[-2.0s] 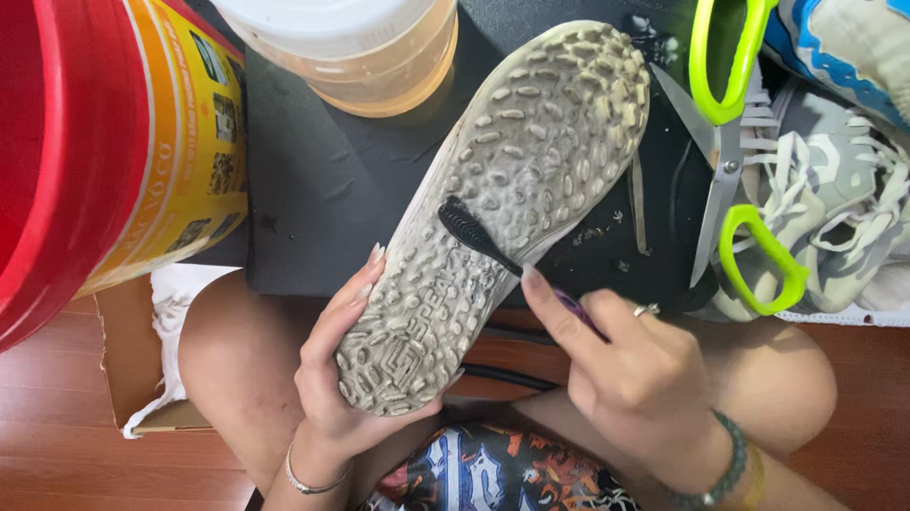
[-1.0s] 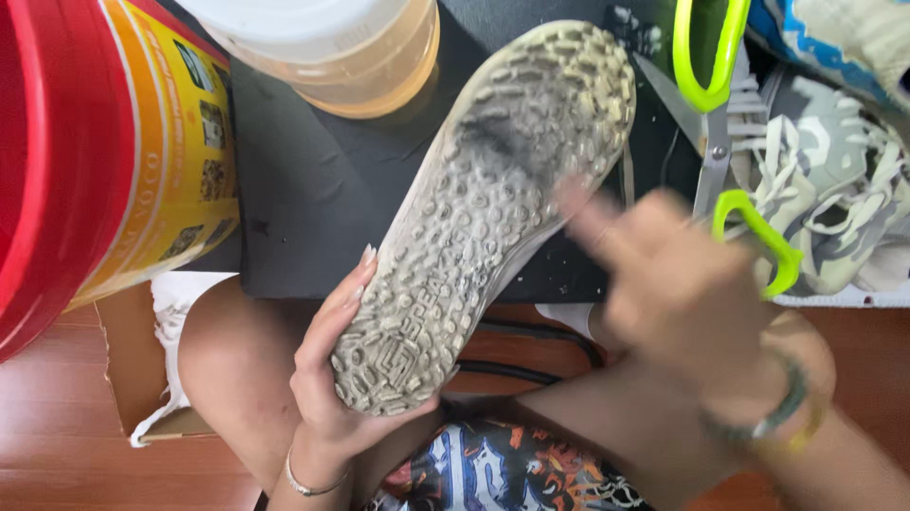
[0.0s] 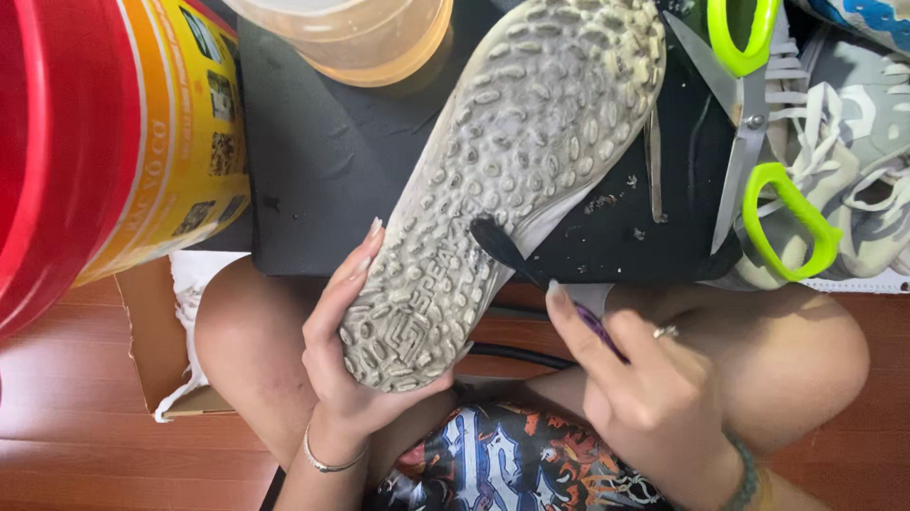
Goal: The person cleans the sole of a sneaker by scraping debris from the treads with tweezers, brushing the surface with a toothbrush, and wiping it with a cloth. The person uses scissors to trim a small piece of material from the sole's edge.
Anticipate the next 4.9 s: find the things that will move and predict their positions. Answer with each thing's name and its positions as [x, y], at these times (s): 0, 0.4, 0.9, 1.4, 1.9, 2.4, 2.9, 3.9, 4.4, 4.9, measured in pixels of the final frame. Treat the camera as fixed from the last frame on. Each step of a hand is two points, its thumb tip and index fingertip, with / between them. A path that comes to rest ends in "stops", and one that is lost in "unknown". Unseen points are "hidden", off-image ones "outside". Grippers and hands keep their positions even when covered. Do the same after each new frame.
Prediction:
purple and black toothbrush: [555, 291] [572, 250] [543, 291] [570, 293] [561, 299] [563, 270] [607, 308] [595, 338] [556, 389] [621, 352]
left hand: [469, 358]/[362, 271] [474, 361]/[365, 276] [474, 363]/[364, 276] [473, 364]/[369, 281] [471, 363]/[374, 269] [469, 366]/[366, 272] [466, 377]/[371, 282] [465, 374]/[376, 281] [466, 372]/[380, 277] [471, 362]/[372, 271]
right hand: [608, 351]/[558, 292] [614, 318]/[573, 256] [602, 353]/[554, 295] [620, 349]/[573, 288] [619, 367]/[565, 296] [639, 343]/[579, 273] [651, 361]/[618, 314] [663, 398]/[607, 335] [617, 423]/[566, 388] [683, 423]/[634, 351]

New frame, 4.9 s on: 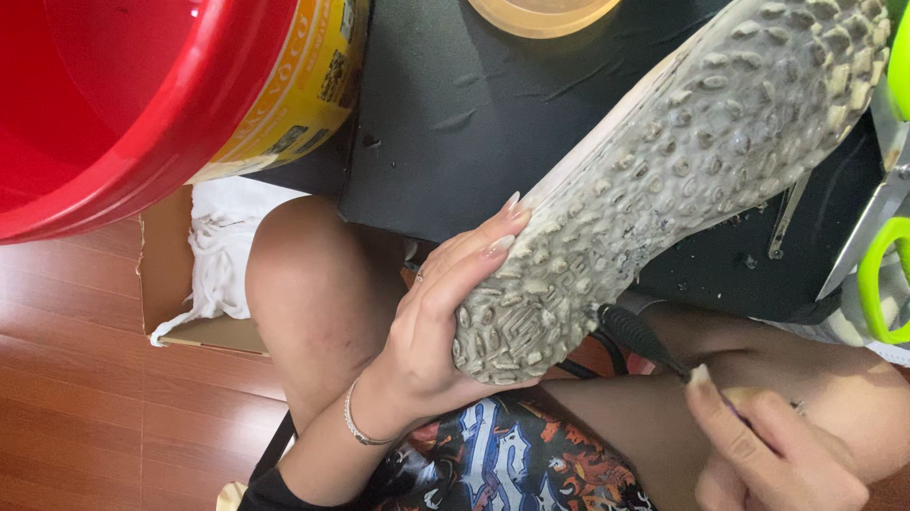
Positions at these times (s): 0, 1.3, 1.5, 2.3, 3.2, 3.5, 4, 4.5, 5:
dirty white sneaker with studded sole: [661, 173] [619, 161] [621, 162] [634, 168] [627, 181] [626, 185] stops
purple and black toothbrush: [690, 378] [839, 159] stops
scissors with lime green handles: [896, 177] [894, 146] [884, 149] hidden [658, 466] [643, 474] [600, 487] [582, 488] [580, 477]
left hand: [563, 361]/[499, 245] [581, 349]/[475, 271] [583, 360]/[477, 262] [600, 385]/[467, 271] [583, 332]/[502, 283] [580, 329]/[511, 289] [585, 341]/[513, 296] [573, 326]/[523, 304] [564, 328]/[527, 309]
right hand: [734, 460]/[703, 380] [893, 196]/outside [881, 159]/outside unknown

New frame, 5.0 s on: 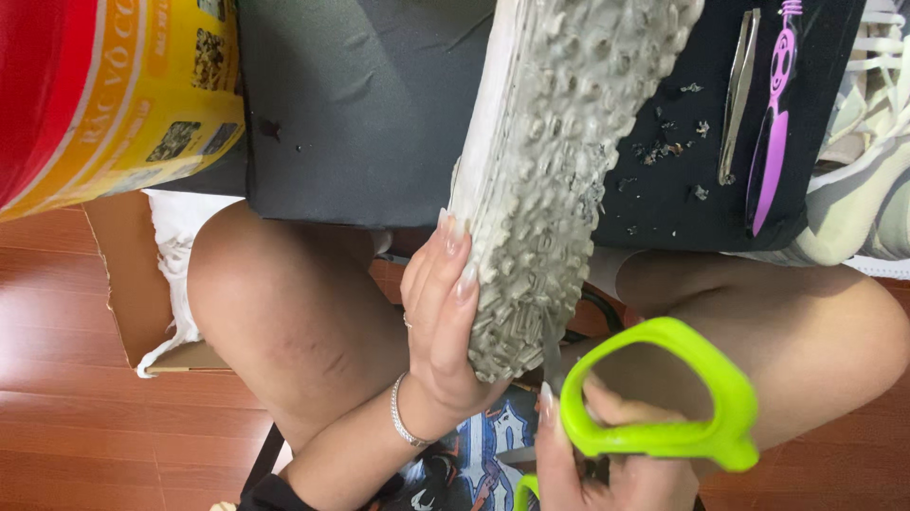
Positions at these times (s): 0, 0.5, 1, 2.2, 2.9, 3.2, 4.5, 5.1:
dirty white sneaker with studded sole: [555, 135] [560, 147] [564, 144] [562, 152] [563, 154] [573, 151] [576, 146] [580, 147]
scissors with lime green handles: [572, 447] [594, 456] [586, 455] [602, 436] [624, 428] [638, 399] [619, 384] [639, 388]
left hand: [524, 295]/[468, 279] [526, 294]/[471, 280] [529, 302]/[478, 285] [536, 297]/[472, 280] [527, 291]/[466, 274] [538, 295]/[467, 262] stops
right hand: [554, 409]/[598, 394] [572, 429]/[607, 397] [560, 420]/[593, 395] [584, 412]/[629, 380] [605, 413]/[633, 366] [645, 415]/[643, 355] [626, 392]/[632, 348] [633, 417]/[617, 353]

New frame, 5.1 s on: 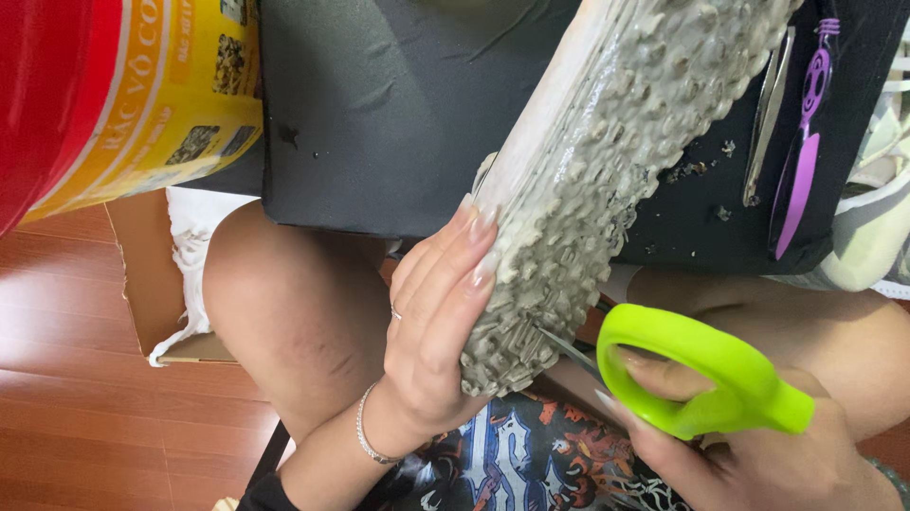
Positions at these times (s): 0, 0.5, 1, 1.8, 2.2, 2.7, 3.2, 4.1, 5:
dirty white sneaker with studded sole: [604, 156] [594, 149] [574, 129] stops
scissors with lime green handles: [654, 405] [659, 407] outside [861, 114] [871, 106] stops
metal tweezers: [768, 116] [768, 116] [768, 116] [768, 116] [769, 99] [663, 204] [556, 311] [632, 300] [711, 235]
left hand: [535, 307]/[482, 269] [549, 309]/[464, 262] [545, 331]/[414, 224] [531, 325]/[408, 225] [531, 336]/[414, 227] [539, 333]/[412, 234] [544, 334]/[409, 240] [541, 333]/[405, 238] [541, 346]/[402, 234]
right hand: [643, 429]/[630, 365] [650, 416]/[671, 361] outside [856, 64]/outside [749, 117]/[816, 80] [767, 245]/[791, 233] [588, 333]/[572, 293] [680, 305]/[666, 270] [721, 245]/[726, 207]

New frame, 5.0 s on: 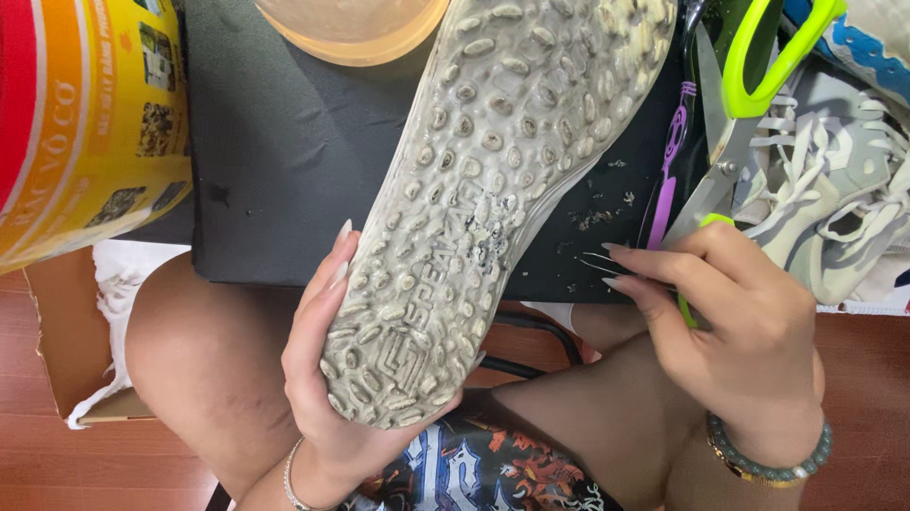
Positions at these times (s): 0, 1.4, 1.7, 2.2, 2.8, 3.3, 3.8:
metal tweezers: [619, 270] [641, 285] [645, 279] [715, 287] [662, 288] [632, 288] [716, 290]
left hand: [474, 380]/[331, 283] [473, 380]/[330, 284] [472, 387]/[329, 283] [469, 386]/[327, 284] [472, 383]/[338, 293] [470, 390]/[331, 297] [460, 396]/[326, 295]
right hand: [629, 278]/[626, 247] [660, 293]/[655, 247] [671, 278]/[655, 251] [681, 280]/[707, 265] [647, 294]/[651, 283] [603, 294]/[623, 255] [684, 268]/[688, 247]

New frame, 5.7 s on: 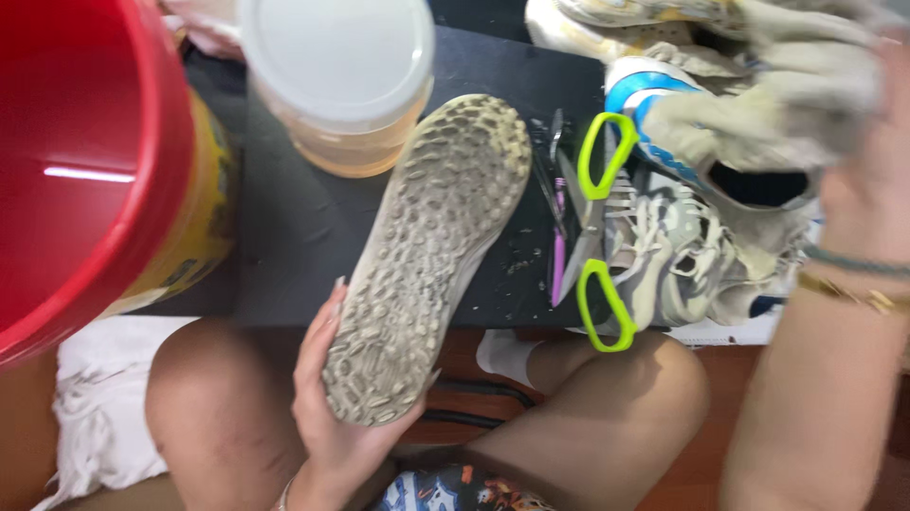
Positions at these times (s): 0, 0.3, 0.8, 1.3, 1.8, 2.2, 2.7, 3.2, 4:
dirty white sneaker with studded sole: [424, 255] [435, 260] [435, 262] [441, 249] [445, 244] [447, 240] [455, 232] [461, 233] [449, 236]
dirty white cloth: [803, 78] [696, 143] [433, 300] [437, 294] [553, 322] [477, 271] [498, 352] [491, 356] [659, 127]
left hand: [432, 378]/[333, 315] [436, 384]/[348, 319] [449, 391]/[330, 322] [447, 379]/[342, 318] [445, 377]/[345, 317] [450, 379]/[351, 319] [453, 388]/[347, 313] [457, 394]/[354, 322] [447, 384]/[333, 303]

